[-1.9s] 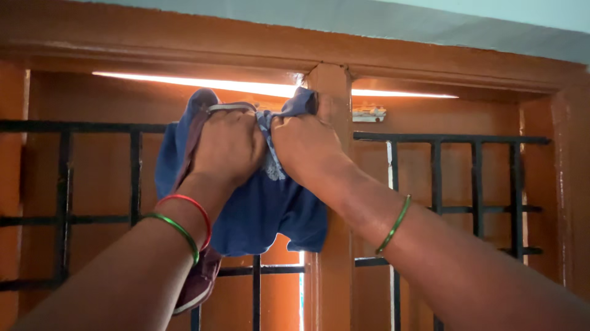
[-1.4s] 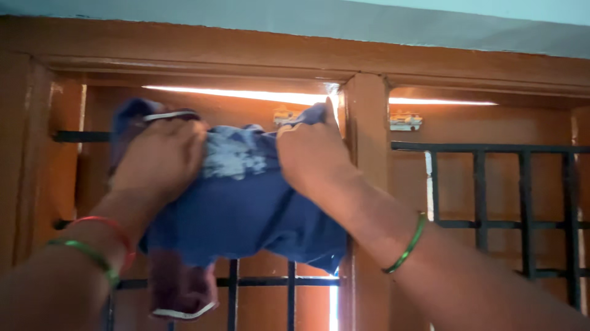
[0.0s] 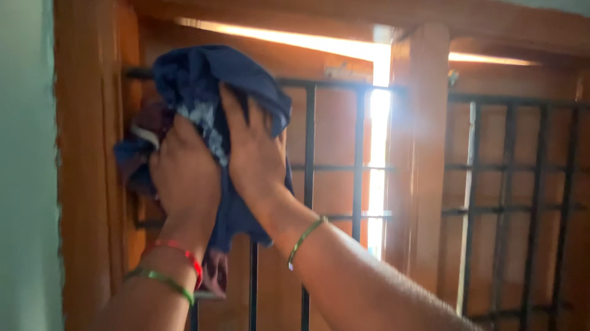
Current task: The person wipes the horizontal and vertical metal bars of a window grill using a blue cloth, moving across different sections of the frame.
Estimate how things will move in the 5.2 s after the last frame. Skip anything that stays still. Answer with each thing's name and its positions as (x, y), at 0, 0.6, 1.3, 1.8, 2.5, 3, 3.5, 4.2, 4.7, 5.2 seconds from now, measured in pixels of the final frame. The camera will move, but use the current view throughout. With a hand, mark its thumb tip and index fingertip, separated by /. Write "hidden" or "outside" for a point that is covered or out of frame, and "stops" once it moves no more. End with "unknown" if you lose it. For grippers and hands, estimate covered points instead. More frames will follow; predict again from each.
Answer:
blue cloth with maroon sleeve: (210, 147) (219, 187) (224, 310) outside (300, 120) (328, 145) (314, 190) (319, 249) (317, 313) outside
left hand: (198, 137)/(184, 116) (209, 196)/(199, 174) outside/(197, 305) outside (295, 46)/(278, 34) (325, 99)/(327, 79) (323, 167)/(323, 162) (324, 268)/(326, 249) (332, 255)/(322, 234) (302, 272)/(285, 251)
right hand: (237, 132)/(225, 82) (250, 187)/(251, 148) (244, 326)/(246, 293) outside unknown

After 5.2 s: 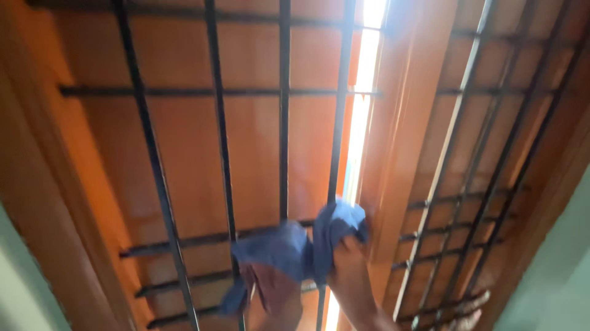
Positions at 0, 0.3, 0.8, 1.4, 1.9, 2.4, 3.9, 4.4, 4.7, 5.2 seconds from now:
blue cloth with maroon sleeve: (295, 253) (268, 208) (138, 69) (146, 76) (168, 99) (220, 83) (286, 89) (283, 88) (287, 91) (286, 128)
left hand: (274, 158)/(255, 138) (223, 144)/(197, 126) (123, 15)/outside (116, 8)/outside (168, 89)/(148, 70) (211, 2)/outside (271, 30)/(250, 28) (274, 26)/(254, 21) (277, 24)/(254, 8) (295, 108)/(274, 88)
right hand: (322, 255)/(320, 234) (314, 200)/(318, 166) (133, 10)/(152, 6) (163, 44)/outside (209, 89)/(203, 66) (249, 26)/(238, 19) (320, 50)/outside (314, 77)/(305, 44) (316, 45)/(301, 10) (288, 111)/(290, 63)

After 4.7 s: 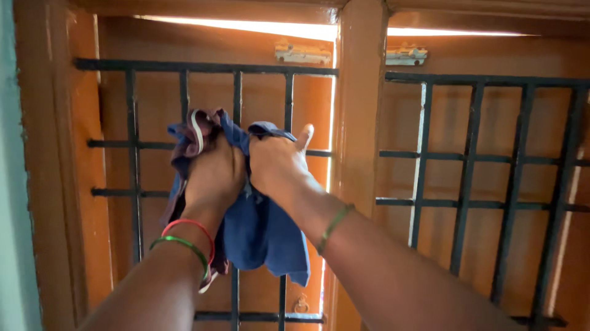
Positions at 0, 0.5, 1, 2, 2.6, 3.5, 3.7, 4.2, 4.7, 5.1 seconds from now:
blue cloth with maroon sleeve: (242, 193) (239, 222) (232, 235) (236, 236) (213, 225) (118, 241) (118, 247) (120, 239) (137, 251) (134, 311)
left hand: (237, 147)/(226, 136) (241, 208)/(231, 191) (241, 210)/(224, 211) (242, 205)/(229, 190) (203, 199)/(198, 197) (128, 194)/(120, 190) (126, 193)/(120, 192) (124, 199)/(118, 182) (144, 272)/(122, 243) (136, 329)/(128, 307)
right hand: (261, 162)/(256, 137) (247, 208)/(251, 171) (252, 209)/(254, 198) (252, 211)/(254, 184) (262, 233)/(253, 192) (148, 221)/(152, 197) (148, 213)/(154, 197) (141, 207)/(153, 195) (153, 263)/(154, 221) outside/(158, 318)

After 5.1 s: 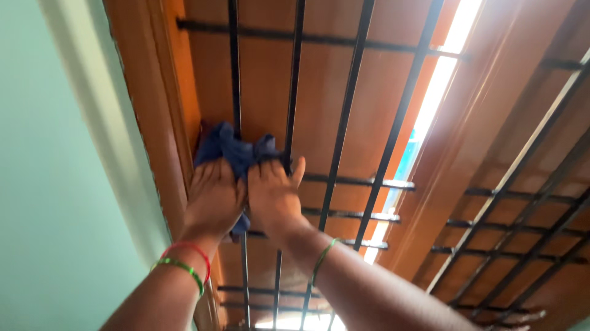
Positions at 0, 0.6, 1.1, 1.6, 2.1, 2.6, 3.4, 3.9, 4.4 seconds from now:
blue cloth with maroon sleeve: (235, 165) (237, 165) (232, 163) (288, 202) (291, 209) (289, 206) (290, 208) (290, 214) (337, 203)
left hand: (242, 181)/(228, 162) (244, 179)/(230, 165) (240, 177)/(229, 158) (288, 196)/(272, 166) (273, 172)/(271, 172) (263, 173)/(263, 144) (276, 176)/(275, 159) (243, 211)/(250, 194) (322, 206)/(324, 162)
right hand: (257, 188)/(256, 174) (261, 197)/(258, 173) (262, 186)/(259, 167) (326, 204)/(319, 161) (317, 208)/(308, 186) (306, 191)/(300, 170) (306, 188)/(299, 166) (331, 213)/(313, 198) (370, 211)/(365, 177)

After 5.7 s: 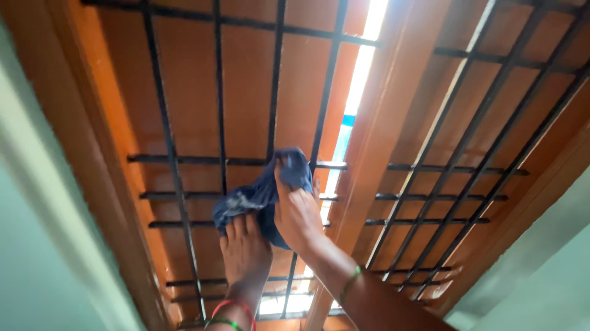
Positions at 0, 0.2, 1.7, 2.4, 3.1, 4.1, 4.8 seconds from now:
blue cloth with maroon sleeve: (263, 202) (238, 215) (175, 213) (185, 226) (231, 215) (265, 220) (263, 210)
left hand: (261, 235)/(252, 208) (246, 231)/(234, 223) (164, 200)/(168, 178) (169, 235)/(175, 216) (218, 199)/(218, 183) (248, 239)/(255, 207) (259, 201)/(259, 183)
right hand: (284, 206)/(281, 167) (271, 230)/(273, 186) (203, 212)/(198, 187) (220, 227)/(202, 208) (247, 205)/(244, 194) (293, 226)/(284, 191) (276, 218)/(278, 194)

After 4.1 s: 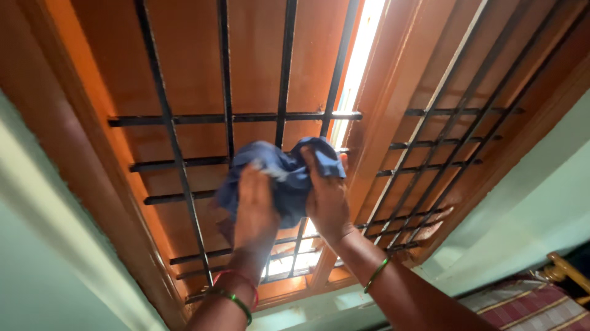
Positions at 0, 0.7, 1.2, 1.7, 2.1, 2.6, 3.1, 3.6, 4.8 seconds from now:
blue cloth with maroon sleeve: (279, 182) (274, 172) (271, 173) (203, 214) (185, 215) (183, 216) (189, 229) (186, 212) (230, 204)
left hand: (261, 204)/(265, 170) (268, 162)/(265, 144) (283, 188)/(265, 152) (215, 217)/(166, 211) (185, 213)/(175, 192) (182, 209)/(175, 189) (178, 214)/(174, 189) (188, 216)/(173, 187) (227, 207)/(222, 181)
right hand: (310, 185)/(301, 148) (288, 179)/(287, 154) (289, 181)/(281, 146) (250, 203)/(246, 180) (215, 219)/(198, 191) (212, 204)/(204, 181) (235, 232)/(237, 225) (192, 221)/(205, 186) (244, 218)/(248, 180)

